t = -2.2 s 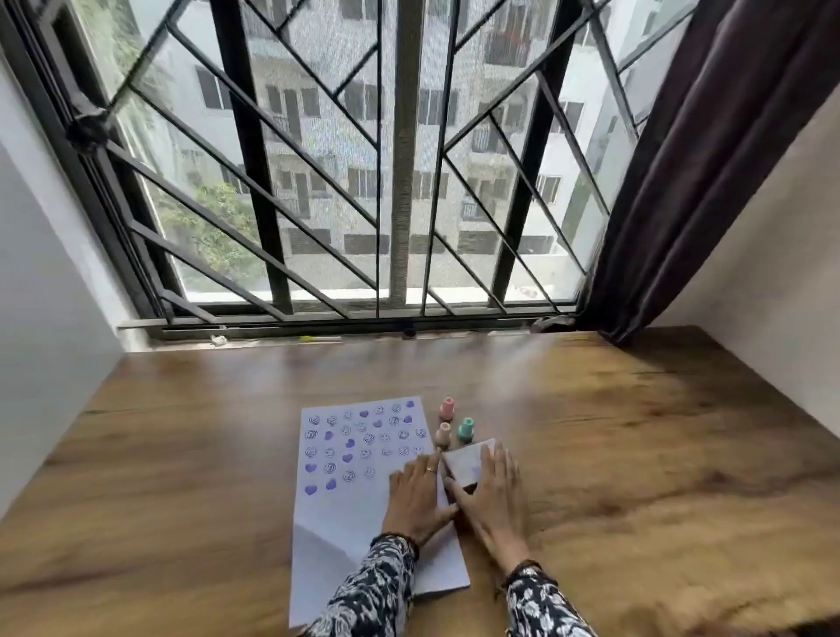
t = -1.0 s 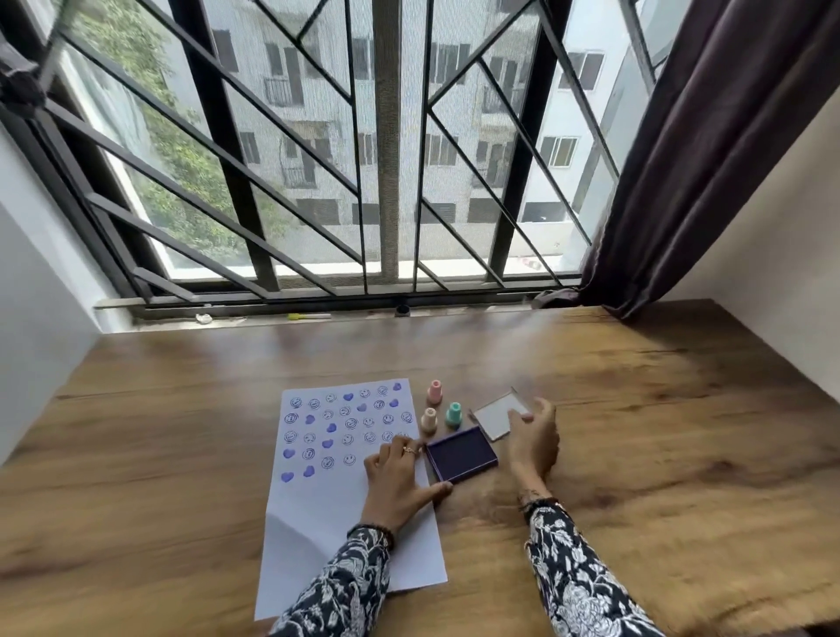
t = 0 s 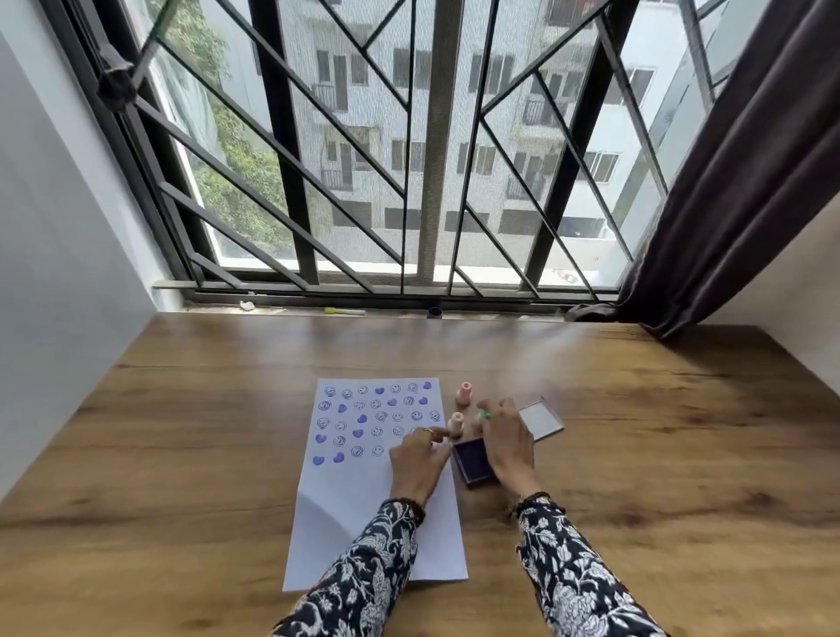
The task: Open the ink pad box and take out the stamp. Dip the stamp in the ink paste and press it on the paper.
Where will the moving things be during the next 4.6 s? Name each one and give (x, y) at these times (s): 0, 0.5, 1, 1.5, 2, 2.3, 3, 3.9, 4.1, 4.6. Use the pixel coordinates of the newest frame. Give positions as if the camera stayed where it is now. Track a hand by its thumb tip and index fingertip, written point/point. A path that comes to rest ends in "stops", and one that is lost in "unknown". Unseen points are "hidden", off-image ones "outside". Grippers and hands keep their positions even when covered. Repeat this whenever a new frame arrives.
teal stamp: (484, 414) (490, 419) (502, 427) (494, 460) (475, 467) (473, 465) (476, 464) (394, 452) stops
yellow and teal stamp cap: hidden (479, 419) (444, 451) (447, 474) stops
left hand: (448, 438)/(450, 433) (481, 423)/(480, 415) (451, 458)/(451, 447) (473, 486)/(453, 430) (467, 481)/(452, 436) (468, 478)/(450, 437) (465, 482)/(447, 434) (359, 483)/(336, 429) stops
right hand: (485, 414)/(478, 407) (491, 419)/(485, 410) (511, 425)/(497, 420) (490, 460)/(492, 451) (473, 458)/(475, 453) (475, 456)/(477, 450) (476, 460)/(476, 454) (390, 446)/(395, 440) (390, 446)/(395, 439) (395, 446)/(398, 446)

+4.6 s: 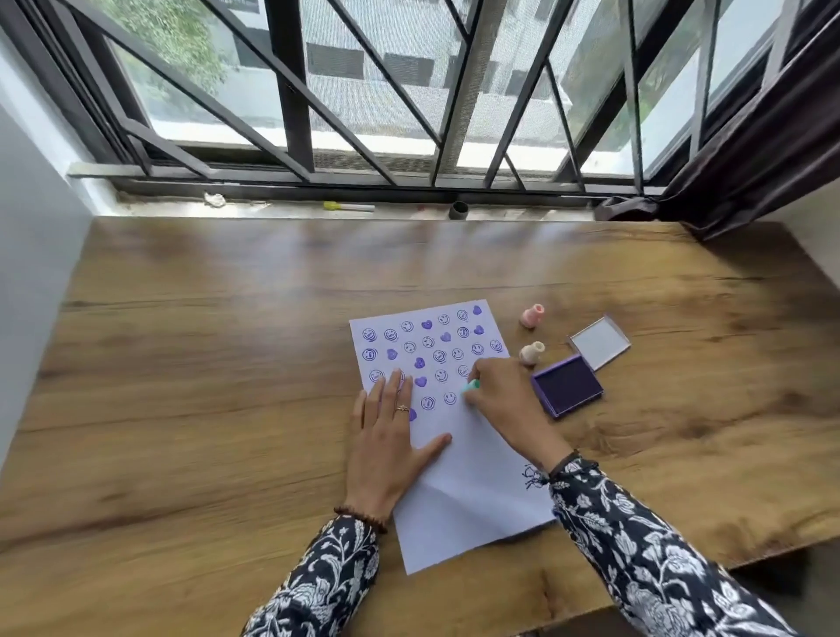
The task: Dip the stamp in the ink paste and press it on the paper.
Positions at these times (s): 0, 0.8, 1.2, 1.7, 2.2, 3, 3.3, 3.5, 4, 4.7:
teal stamp: (472, 386) (565, 384) (577, 402) (573, 399) (557, 395) (506, 392) (492, 394) (490, 390) (486, 385) (543, 374)
left hand: (445, 432)/(404, 377) (516, 412)/(511, 386) (539, 410)/(528, 386) (560, 414)/(533, 361) (560, 415)/(534, 365) (467, 424)/(423, 367) (470, 427)/(426, 368) (467, 429)/(427, 370) (460, 435)/(424, 382) (470, 418)/(442, 370)
right hand: (479, 387)/(477, 384) (560, 379)/(564, 383) (573, 398)/(569, 397) (572, 393)/(569, 387) (563, 390)/(552, 385) (499, 391)/(498, 384) (491, 393)/(490, 382) (490, 386)/(491, 379) (499, 382)/(489, 379) (540, 378)/(534, 372)

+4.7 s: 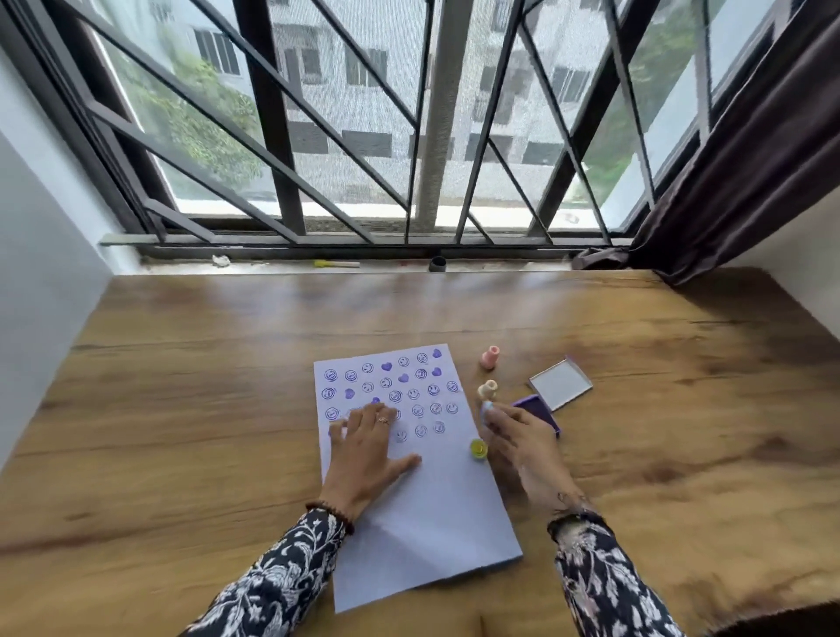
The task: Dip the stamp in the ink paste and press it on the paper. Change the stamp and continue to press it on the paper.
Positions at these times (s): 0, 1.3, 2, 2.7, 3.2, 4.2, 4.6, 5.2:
teal stamp: (488, 410) (507, 412) (521, 367) stops
cream stamp: (487, 390) (487, 390) (488, 391) (508, 394) (517, 410) (520, 436) (515, 433) (494, 422)
yellow and teal stamp cap: (478, 449) (491, 412) hidden hidden hidden hidden hidden hidden
cream stamp cap: hidden hidden hidden (496, 394) (493, 407) (489, 432) (487, 434) hidden
left hand: (420, 454)/(398, 407) (501, 419)/(503, 408) (495, 404)/(478, 372) (508, 402)/(502, 387) (521, 427)/(509, 414) (486, 448)/(488, 427) (488, 449)/(488, 428) (402, 426)/(399, 406)
right hand: (485, 413)/(481, 408) (519, 415)/(514, 396) (525, 363)/(525, 348) (507, 387)/(508, 379) (527, 399)/(509, 401) (522, 426)/(517, 426) (518, 427)/(514, 432) (486, 421)/(486, 426)

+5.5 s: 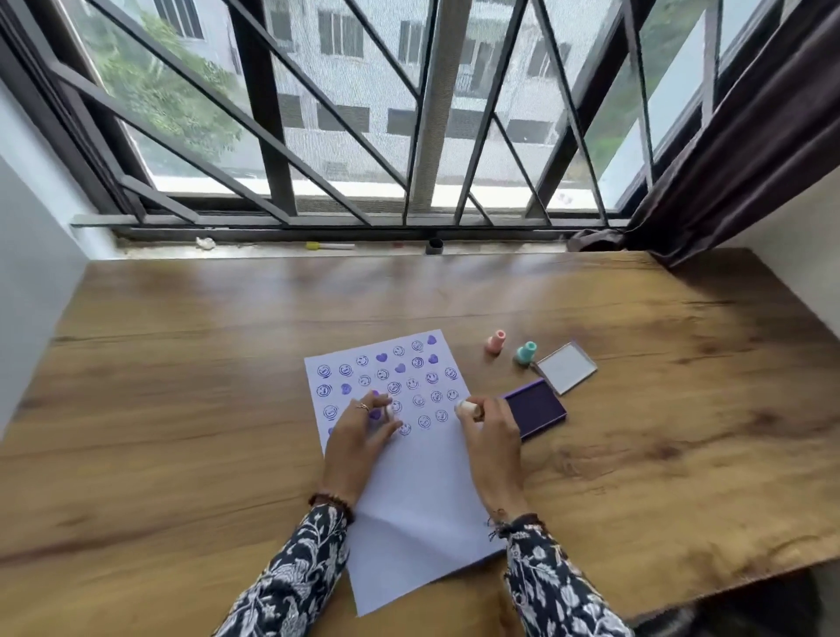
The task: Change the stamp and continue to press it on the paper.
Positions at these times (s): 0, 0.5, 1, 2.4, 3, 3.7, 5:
cream stamp: (469, 408) (455, 406) (456, 410) (518, 368) (481, 356) hidden (479, 354)
pink stamp: (495, 343) (495, 343) (495, 343) (495, 343) (497, 338) (541, 360) (516, 415)
yellow and pink stamp cap: hidden hidden hidden hidden hidden (541, 359) (499, 401)
left hand: (396, 424)/(391, 402) (397, 422)/(390, 400) (399, 425)/(390, 403) (515, 374)/(509, 365) (481, 358)/(463, 354) (550, 368)/(539, 352) (504, 404)/(502, 397)
right hand: (462, 408)/(465, 405) (460, 401)/(464, 400) (465, 409)/(466, 408) (517, 363)/(510, 362) (505, 327)/(492, 322) (555, 354)/(539, 353) (524, 409)/(518, 408)

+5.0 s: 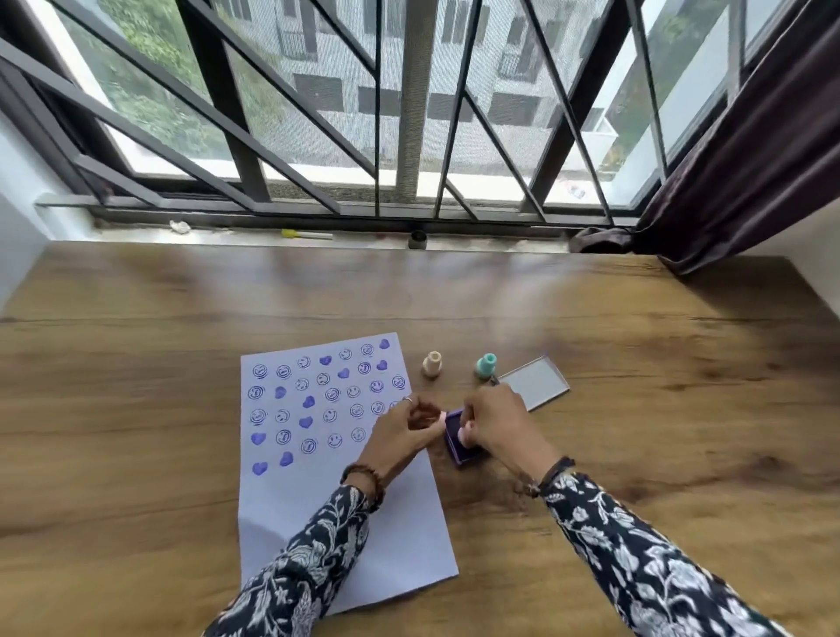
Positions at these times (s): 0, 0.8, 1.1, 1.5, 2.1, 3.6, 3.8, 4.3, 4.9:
pink stamp: (465, 433) (354, 457) (261, 499) (255, 514) hidden (430, 421) (444, 399) (450, 380) (431, 361)
yellow and pink stamp cap: (441, 418) (296, 427) (287, 430) (281, 441) (278, 442) (420, 421) hidden hidden hidden
left hand: (446, 421)/(445, 414) (302, 428)/(295, 426) (289, 439)/(287, 425) (283, 451)/(284, 431) (280, 452)/(284, 433) (422, 437)/(419, 422) (444, 414)/(438, 401) (441, 382)/(446, 346) (437, 359)/(434, 360)
right hand: (470, 429)/(465, 426) (341, 453)/(341, 453) (242, 495)/(250, 489) (239, 504)/(252, 502) (256, 497)/(258, 500) (428, 415)/(424, 420) (439, 394)/(435, 400) (449, 373)/(448, 369) (457, 360)/(438, 346)

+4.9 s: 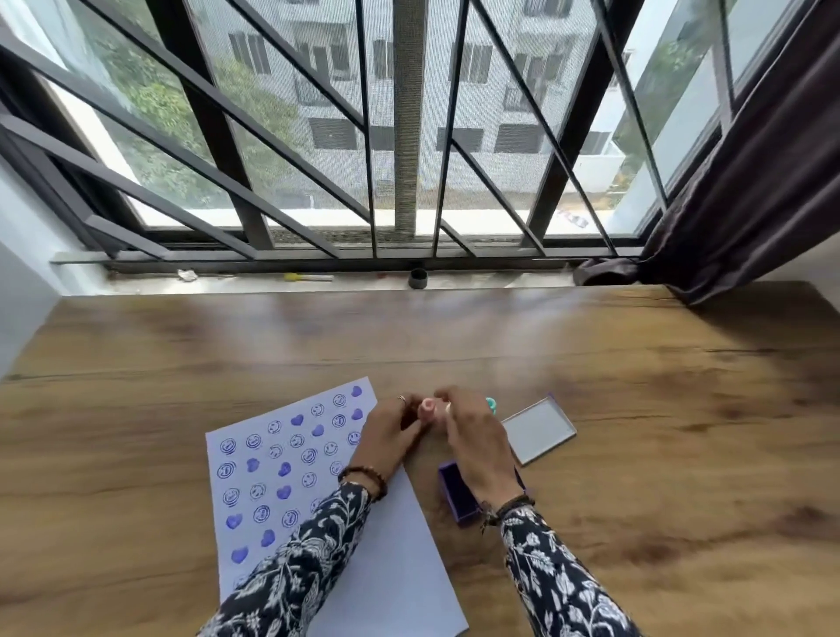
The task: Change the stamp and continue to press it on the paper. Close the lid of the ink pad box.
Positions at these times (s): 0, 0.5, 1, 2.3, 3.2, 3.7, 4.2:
ink pad lid: (538, 429) (527, 429) (532, 427) (473, 476) (473, 478) (466, 468) (469, 467)
left hand: (434, 407)/(431, 407) (465, 498)/(444, 445) (466, 520)/(445, 452) (447, 518)/(431, 468) (453, 526)/(433, 466) (451, 522)/(431, 464) (446, 521)/(431, 455)
right hand: (454, 407)/(435, 393) (543, 431)/(535, 420) (581, 431)/(575, 429) (448, 508)/(479, 475) (446, 505)/(483, 470) (438, 494)/(474, 461) (436, 488)/(479, 459)

